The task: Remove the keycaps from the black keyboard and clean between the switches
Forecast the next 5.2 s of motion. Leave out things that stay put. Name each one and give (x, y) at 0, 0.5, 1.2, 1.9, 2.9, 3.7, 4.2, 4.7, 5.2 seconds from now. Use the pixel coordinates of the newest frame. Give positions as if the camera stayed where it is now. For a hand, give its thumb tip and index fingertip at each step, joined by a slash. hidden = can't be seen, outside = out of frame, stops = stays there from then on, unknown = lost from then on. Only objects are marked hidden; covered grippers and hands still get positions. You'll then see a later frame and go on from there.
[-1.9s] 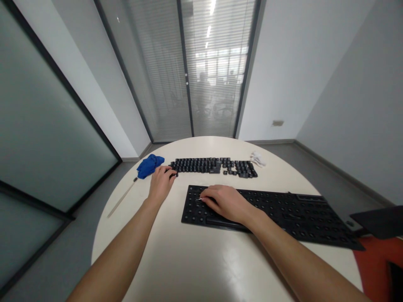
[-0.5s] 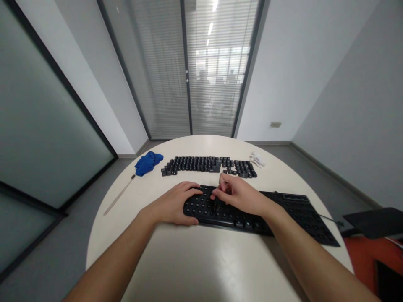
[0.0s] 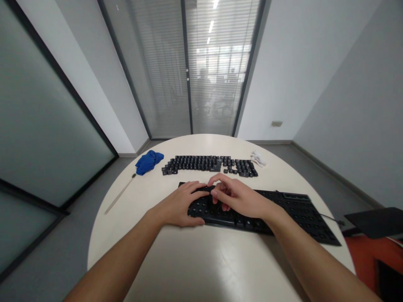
wire keycap puller: (217, 194) (218, 199) (217, 203) (218, 207) (219, 206) (220, 203) (222, 202) (221, 219) (222, 213)
left hand: (203, 225)/(212, 194) (203, 225)/(212, 197) (203, 224)/(211, 198) (203, 224)/(211, 194) (204, 227)/(211, 194) (205, 229)/(211, 194) (204, 225)/(209, 205) (204, 223)/(205, 212) (204, 225)/(205, 212)
right hand: (211, 193)/(209, 188) (209, 196)/(213, 192) (205, 208)/(204, 205) (207, 215)/(209, 214) (209, 218)/(216, 218) (211, 216)/(216, 216) (211, 215)/(215, 215) (212, 227)/(216, 225) (213, 222)/(217, 223)

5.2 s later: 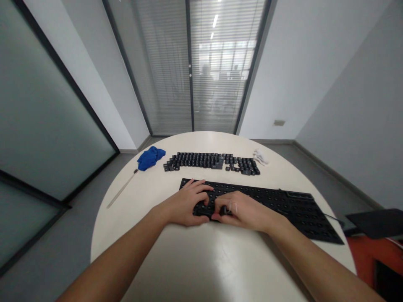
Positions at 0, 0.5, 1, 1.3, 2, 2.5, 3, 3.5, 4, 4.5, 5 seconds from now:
wire keycap puller: (225, 210) (225, 205) (225, 213) (225, 207) (225, 204) (226, 208) (237, 191) (234, 189) (234, 189) (242, 181) (242, 180)
black spacebar keycap: hidden hidden hidden hidden hidden hidden (215, 202) (210, 198) (207, 192) (205, 185) (191, 173)
left hand: (206, 221)/(207, 208) (207, 222)/(206, 208) (207, 222)/(206, 208) (207, 222)/(206, 208) (207, 221)/(207, 208) (208, 222)/(207, 207) (209, 220)/(210, 202) (207, 199)/(212, 196) (200, 187)/(200, 189) (193, 181)/(194, 182) (182, 175)/(183, 171)
right hand: (215, 218)/(219, 219) (214, 215)/(219, 217) (217, 220)/(218, 216) (216, 216)/(217, 213) (217, 215)/(217, 211) (219, 216)/(218, 215) (223, 203)/(224, 201) (221, 197)/(223, 198) (222, 194)/(224, 195) (229, 188)/(232, 188) (230, 185)/(232, 187)

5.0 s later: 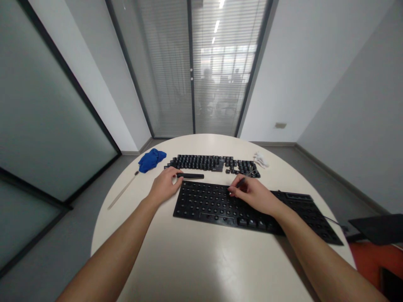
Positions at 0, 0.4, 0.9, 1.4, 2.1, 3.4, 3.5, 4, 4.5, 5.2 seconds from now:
black keyboard base: (251, 210) (251, 210) (251, 210) (251, 210) (251, 209) (227, 204) stops
wire keycap puller: (241, 183) (240, 184) (240, 183) (239, 185) (239, 186) (217, 195) (219, 194) (222, 189) (227, 187) (230, 190)
left hand: (181, 177)/(183, 173) (181, 176)/(183, 170) (182, 173)/(183, 169) (181, 173)/(184, 170) (212, 202)/(215, 182) (205, 191)/(209, 185) (206, 190)/(208, 185) (202, 185)/(203, 183) (208, 195)/(211, 200) (209, 209)/(216, 195)
right hand: (229, 188)/(231, 190) (228, 190)/(230, 191) (228, 190)/(230, 191) (228, 191)/(230, 192) (228, 192)/(230, 192) (220, 204)/(210, 187) (221, 201)/(211, 188) (226, 190)/(225, 193) (230, 181)/(221, 190) (224, 191)/(221, 195)

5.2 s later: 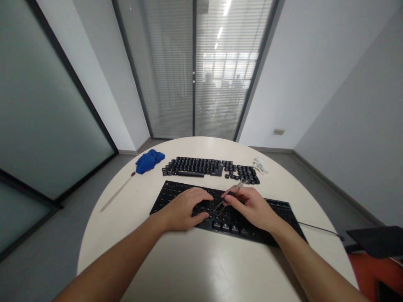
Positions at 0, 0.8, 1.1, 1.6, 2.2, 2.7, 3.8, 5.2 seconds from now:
wire keycap puller: (230, 196) (222, 214) (224, 208) (229, 198) (226, 194) (227, 191) (225, 190) (221, 192)
small black keycap: (217, 225) (217, 225) (216, 225) (217, 216) (212, 209) (210, 205) (209, 203) (203, 195)
left hand: (208, 216)/(216, 201) (206, 216)/(214, 207) (206, 217)/(214, 206) (210, 227)/(215, 206) (210, 211)/(213, 206) (210, 210)/(212, 204) (208, 205)/(214, 202) (206, 199)/(207, 193)
right hand: (224, 197)/(221, 201) (216, 226)/(210, 225) (218, 223)/(216, 224) (221, 208)/(220, 210) (218, 204)/(215, 194) (216, 202)/(216, 186) (216, 199)/(215, 197) (225, 191)/(235, 169)

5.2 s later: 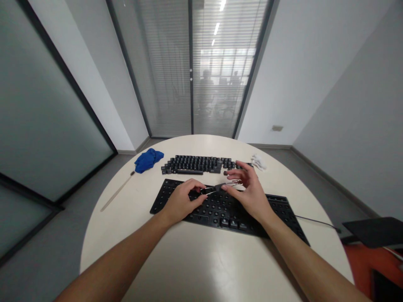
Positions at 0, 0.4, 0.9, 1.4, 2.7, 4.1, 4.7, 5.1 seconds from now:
wire keycap puller: (220, 188) (219, 195) (220, 198) (222, 194) (231, 201) (234, 200) (232, 193) (233, 187)
small black keycap: (203, 192) (205, 192) (207, 194) (202, 184) (201, 194) (207, 173) stops
left hand: (205, 195)/(206, 189) (208, 198)/(207, 190) (210, 198)/(208, 194) (203, 188)/(201, 185) (200, 197)/(204, 192) (206, 175)/(209, 174) (225, 189)/(223, 192) (216, 188)/(215, 192)
right hand: (223, 187)/(233, 165) (213, 200)/(211, 193) (214, 200)/(211, 195) (215, 196)/(213, 193) (221, 206)/(216, 199) (224, 206)/(223, 203) (225, 200)/(227, 192) (232, 190)/(238, 190)

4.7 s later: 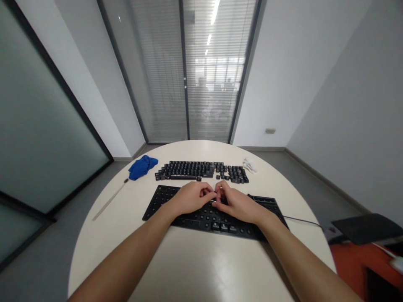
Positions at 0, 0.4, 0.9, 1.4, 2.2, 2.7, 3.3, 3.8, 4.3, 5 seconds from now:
wire keycap puller: (221, 196) (222, 191) (223, 195) (218, 204) (220, 209) (220, 216) (222, 218) (220, 212) (220, 209) (229, 198)
small black keycap: (215, 226) (215, 226) (215, 226) (215, 226) (215, 226) (215, 226) (215, 226) (215, 226) (212, 224) (217, 213)
left hand: (214, 193)/(213, 196) (206, 192)/(205, 196) (211, 226)/(215, 209) (207, 235)/(214, 215) (205, 236)/(209, 217) (206, 236)/(207, 219) (205, 236)/(208, 217) (205, 236)/(207, 219) (207, 238)/(211, 216) (209, 236)/(212, 214)
right hand: (214, 204)/(216, 195) (221, 193)/(226, 193) (218, 198)/(222, 204) (214, 216)/(221, 217) (212, 219)/(219, 219) (213, 223)/(209, 226) (212, 226)/(210, 226) (213, 225)/(209, 224) (215, 221)/(214, 226) (220, 207)/(218, 207)

